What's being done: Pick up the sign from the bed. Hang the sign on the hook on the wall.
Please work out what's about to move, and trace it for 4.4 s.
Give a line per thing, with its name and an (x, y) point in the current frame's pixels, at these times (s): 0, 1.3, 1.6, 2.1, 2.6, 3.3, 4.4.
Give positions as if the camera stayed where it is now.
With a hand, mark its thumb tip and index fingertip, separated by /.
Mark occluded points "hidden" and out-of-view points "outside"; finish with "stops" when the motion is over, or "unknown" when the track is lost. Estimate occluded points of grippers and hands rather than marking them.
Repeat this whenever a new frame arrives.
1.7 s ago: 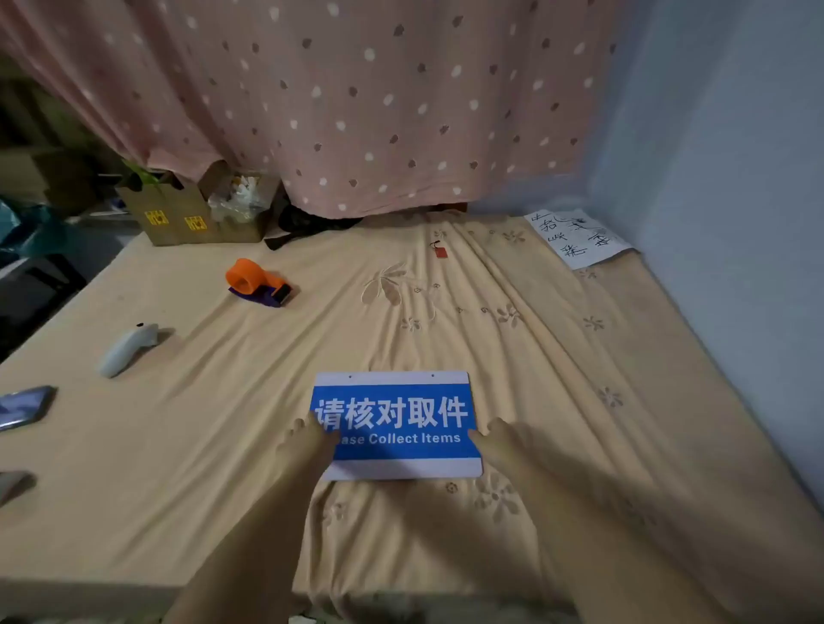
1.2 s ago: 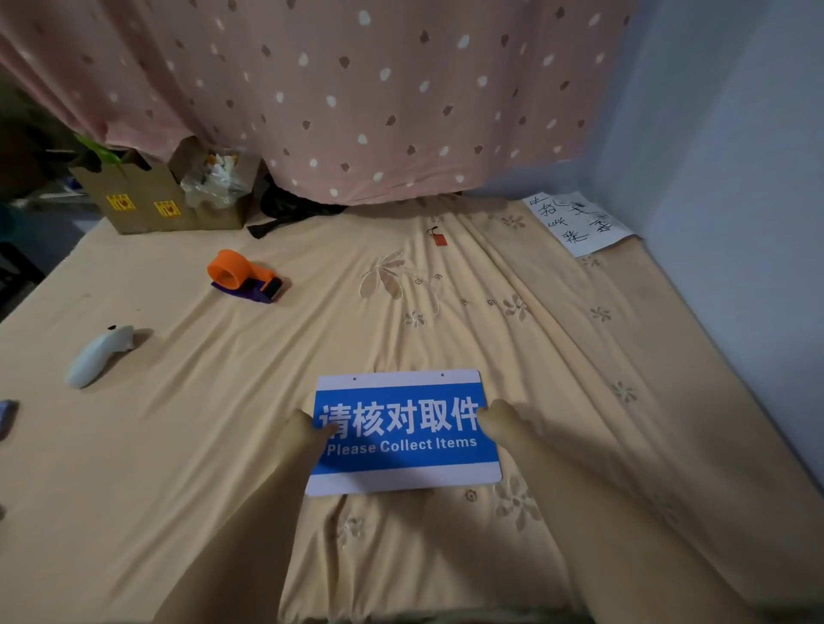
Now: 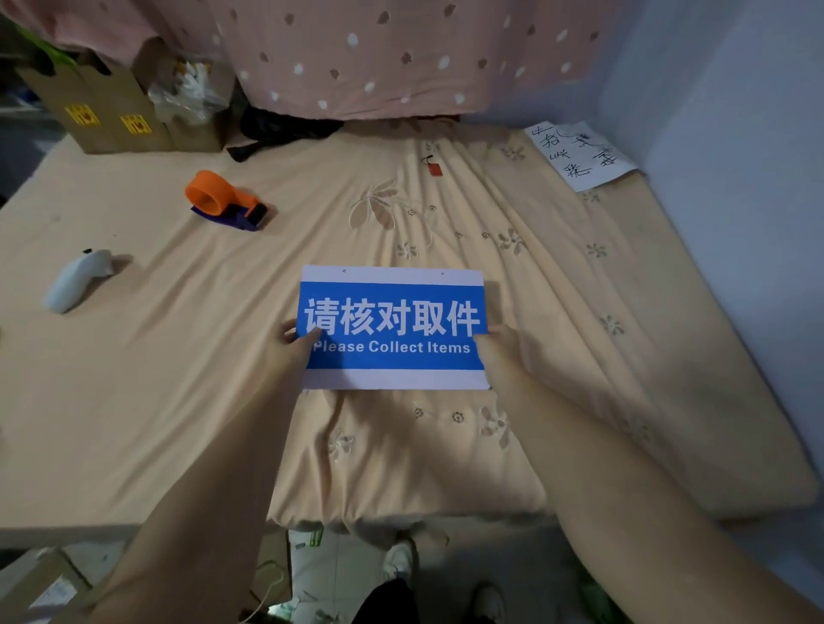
blue and white sign: (393, 327) (479, 200) (554, 204) (747, 243) outside outside hidden
left hand: (318, 328)/(304, 323) (378, 183)/(363, 167) (442, 182)/(428, 164) (617, 198)/(594, 175) (820, 217)/(796, 186) outside unknown
right hand: (476, 340)/(471, 340) (591, 244)/(586, 230) (681, 255)/(682, 238) outside outside unknown

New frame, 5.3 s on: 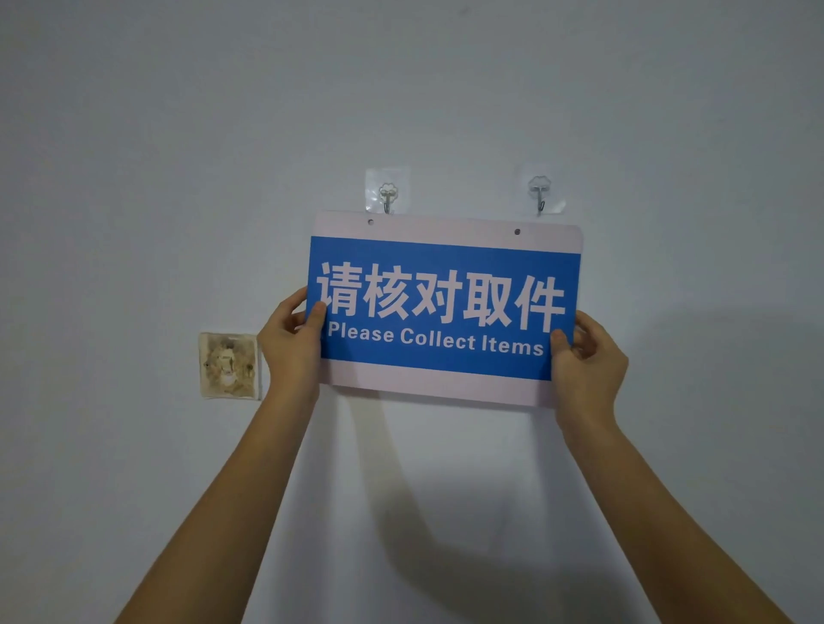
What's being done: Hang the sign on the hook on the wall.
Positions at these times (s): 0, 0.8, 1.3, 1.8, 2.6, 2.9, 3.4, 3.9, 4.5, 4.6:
blue and white sign: (442, 309) (463, 277) (461, 288) (459, 303) (461, 295) (465, 291) (464, 289) (468, 285) stops
left hand: (315, 299)/(305, 286) (328, 264)/(321, 252) (328, 272)/(318, 260) (329, 285)/(320, 274) (358, 289)/(344, 260) (371, 296)/(344, 260) (374, 296)/(346, 260) (378, 297)/(349, 262) stops
right hand: (559, 329)/(568, 308) (586, 297)/(599, 275) (587, 307)/(598, 283) (578, 322)/(588, 298) (593, 307)/(602, 286) (600, 302)/(612, 276) (600, 297)/(610, 271) (602, 286)/(610, 259) (606, 281)/(614, 253) (606, 281)/(615, 253)

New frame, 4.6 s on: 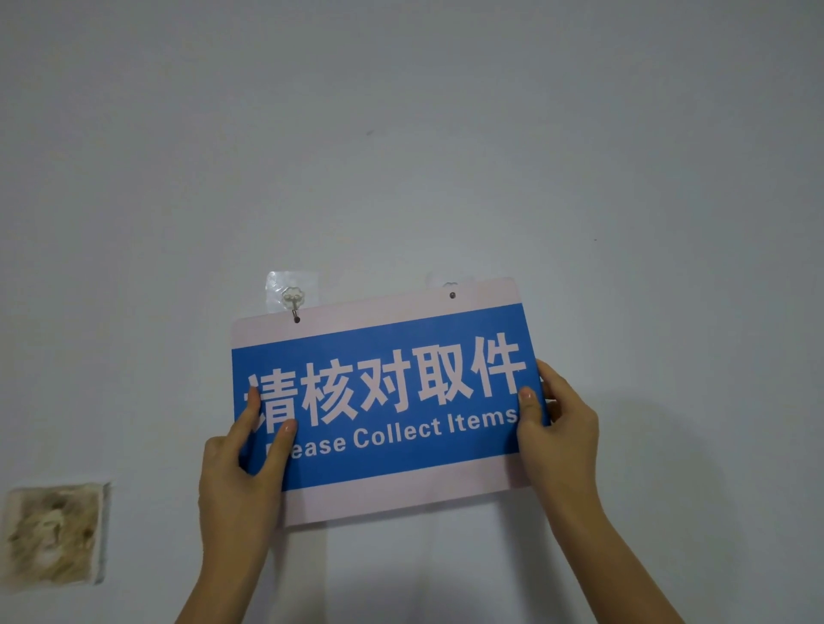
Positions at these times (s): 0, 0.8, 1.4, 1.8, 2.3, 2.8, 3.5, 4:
blue and white sign: (386, 396) (391, 394) (376, 412) (374, 412) (375, 409) stops
left hand: (287, 421)/(248, 380) (288, 420)/(250, 381) (277, 417)/(241, 374) (274, 423)/(242, 374) (273, 422)/(238, 376) (273, 421)/(232, 370) (271, 461)/(231, 406) (241, 514)/(212, 449)
right hand: (526, 387)/(529, 357) (529, 382)/(531, 351) (519, 414)/(518, 381) (515, 418)/(515, 387) (515, 417)/(524, 396) (511, 412)/(523, 403) (519, 435)/(521, 435) (525, 483)/(522, 475)

